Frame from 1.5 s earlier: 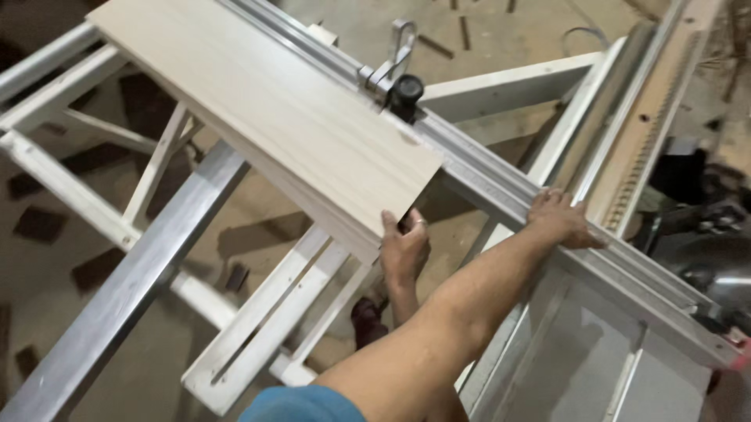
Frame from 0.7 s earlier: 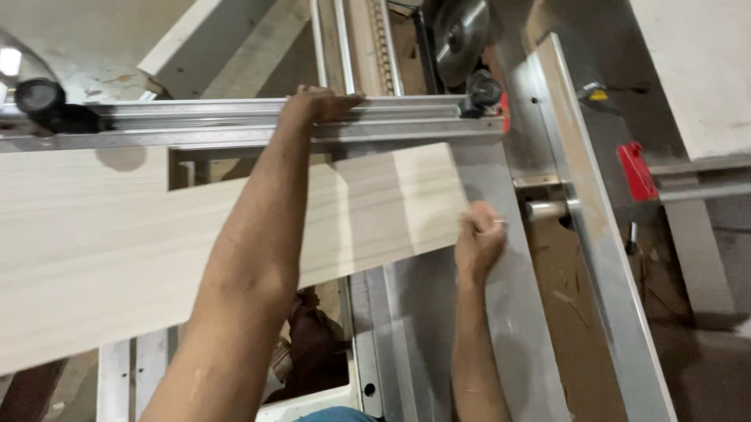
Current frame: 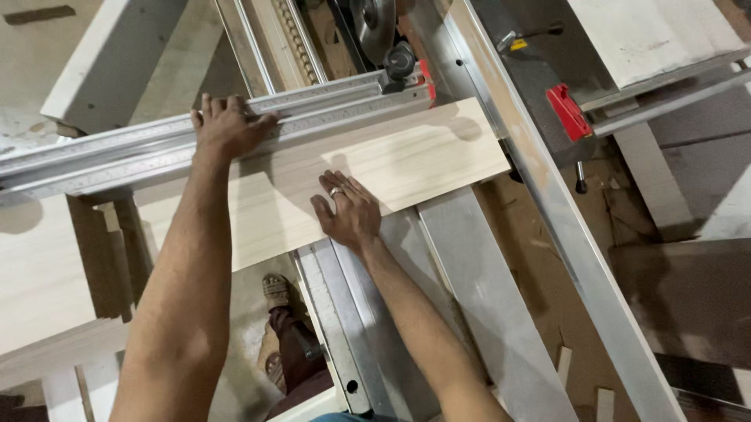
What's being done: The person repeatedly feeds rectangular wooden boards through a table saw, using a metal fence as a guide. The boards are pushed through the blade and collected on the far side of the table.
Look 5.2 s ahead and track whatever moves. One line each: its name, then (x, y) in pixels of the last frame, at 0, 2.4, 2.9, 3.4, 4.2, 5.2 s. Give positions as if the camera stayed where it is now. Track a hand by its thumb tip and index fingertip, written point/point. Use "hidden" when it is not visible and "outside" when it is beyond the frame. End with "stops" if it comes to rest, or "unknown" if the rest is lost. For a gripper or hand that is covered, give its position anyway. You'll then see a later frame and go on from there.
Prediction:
light wooden board: (319, 185) (262, 57) (292, 91) (320, 157) (385, 166) (334, 69)
sliding saw table with aluminium crosscut fence: (188, 143) hidden (173, 19) (201, 103) (187, 137) (168, 4)
right hand: (315, 196)/(323, 180) (313, 39)/(323, 23) (337, 80)/(341, 73) (326, 159)/(334, 145) (366, 175)/(377, 151) (335, 65)/(342, 43)

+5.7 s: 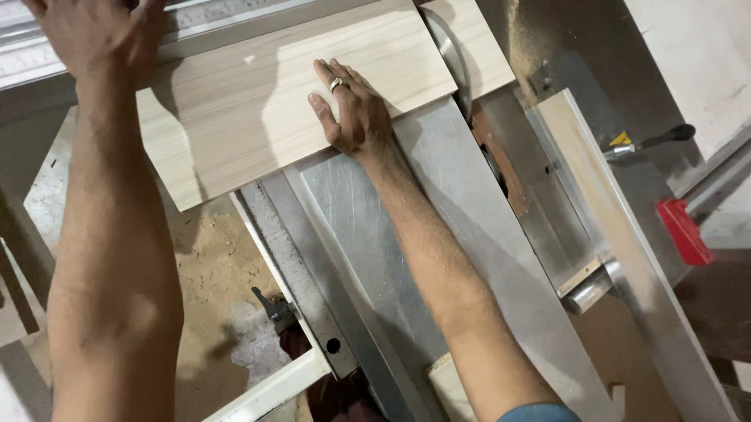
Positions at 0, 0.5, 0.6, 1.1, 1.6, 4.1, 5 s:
light wooden board: (293, 100) (327, 130) (338, 144) (390, 238) (460, 251) (360, 121) (480, 241)
sliding saw table with aluminium crosscut fence: (78, 100) (75, 91) (83, 110) (160, 237) (180, 301) (76, 99) (172, 303)
right hand: (313, 91)/(320, 57) (341, 130)/(345, 103) (353, 146)/(355, 124) (335, 269)/(338, 252) (414, 281)/(419, 252) (361, 141)/(351, 113) (428, 274)/(431, 243)

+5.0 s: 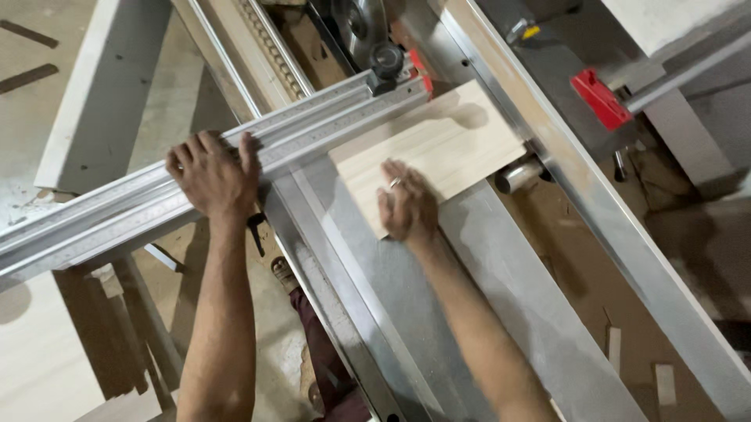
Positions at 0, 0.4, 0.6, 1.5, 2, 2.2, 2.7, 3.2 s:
light wooden board: (427, 156) (439, 149) (438, 150) (431, 167) (410, 185) (414, 198) (464, 269) (535, 374)
sliding saw table with aluminium crosscut fence: (164, 197) (170, 193) (169, 196) hidden hidden hidden (213, 304) outside
right hand: (382, 188)/(386, 164) (397, 185)/(399, 154) (398, 187)/(398, 156) (403, 188)/(396, 153) (407, 207)/(394, 174) (412, 221)/(398, 189) (455, 292)/(446, 267) (478, 408)/(485, 379)

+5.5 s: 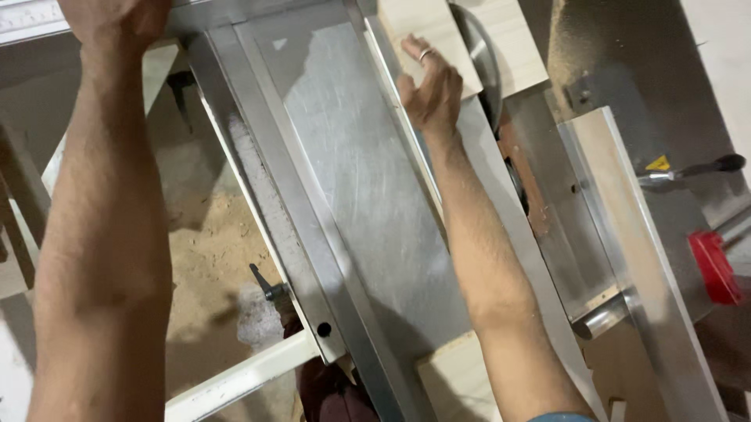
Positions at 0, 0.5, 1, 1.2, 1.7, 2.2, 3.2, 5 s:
light wooden board: (432, 49) (489, 244) (607, 370) outside hidden hidden hidden hidden
light wooden board: outside outside outside outside outside outside (426, 338) (401, 330)
sliding saw table with aluminium crosscut fence: hidden hidden (99, 88) (100, 151) (177, 315) (218, 403) (243, 416) hidden
right hand: (404, 65)/(404, 28) (479, 285)/(476, 259) (612, 419)/(618, 415) outside/(600, 416) outside outside outside/(410, 395) (500, 389)/(487, 352)

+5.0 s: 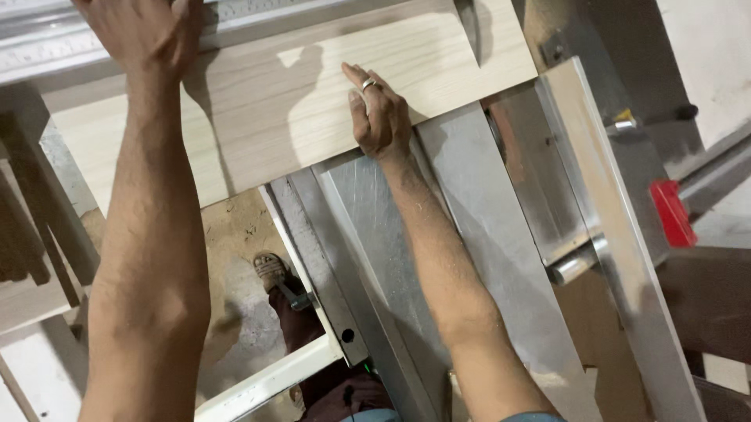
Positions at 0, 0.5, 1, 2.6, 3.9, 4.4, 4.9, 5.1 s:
light wooden board: (287, 103) (254, 102) (277, 120) (365, 180) (334, 97) (320, 78) (353, 115) (358, 146)
sliding saw table with aluminium crosscut fence: hidden hidden (61, 40) (113, 183) hidden hidden (97, 63) (123, 118)
right hand: (358, 93)/(349, 62) (332, 81)/(325, 48) (336, 98)/(337, 89) (356, 205)/(369, 175) (336, 84)/(355, 43) (325, 68)/(352, 24) (362, 120)/(375, 92) (369, 154)/(381, 128)

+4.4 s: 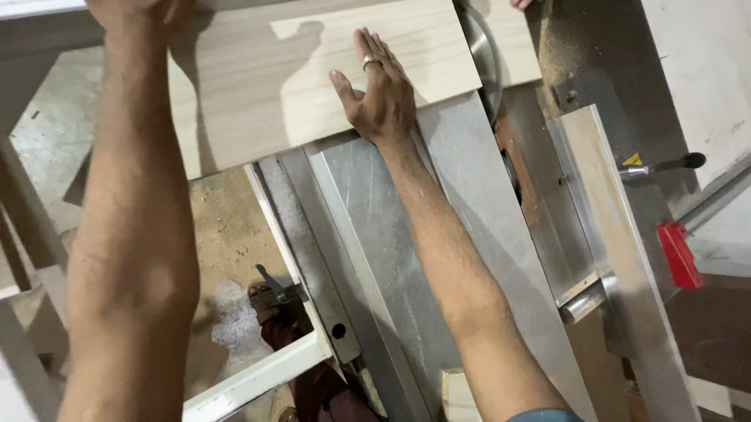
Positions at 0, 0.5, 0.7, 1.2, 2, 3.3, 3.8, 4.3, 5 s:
light wooden board: (323, 82) (355, 124) (362, 157) (367, 222) (432, 218) (358, 74) (340, 53) (372, 100) (414, 229)
sliding saw table with aluminium crosscut fence: hidden (107, 55) (131, 112) (175, 216) (175, 216) hidden hidden hidden (181, 217)
right hand: (334, 71)/(361, 29) (368, 124)/(380, 97) (374, 158)/(386, 132) (381, 227)/(392, 198) (405, 233)/(416, 202) (380, 70)/(380, 38) (358, 44)/(365, 12) (382, 107)/(389, 85) (421, 233)/(425, 209)

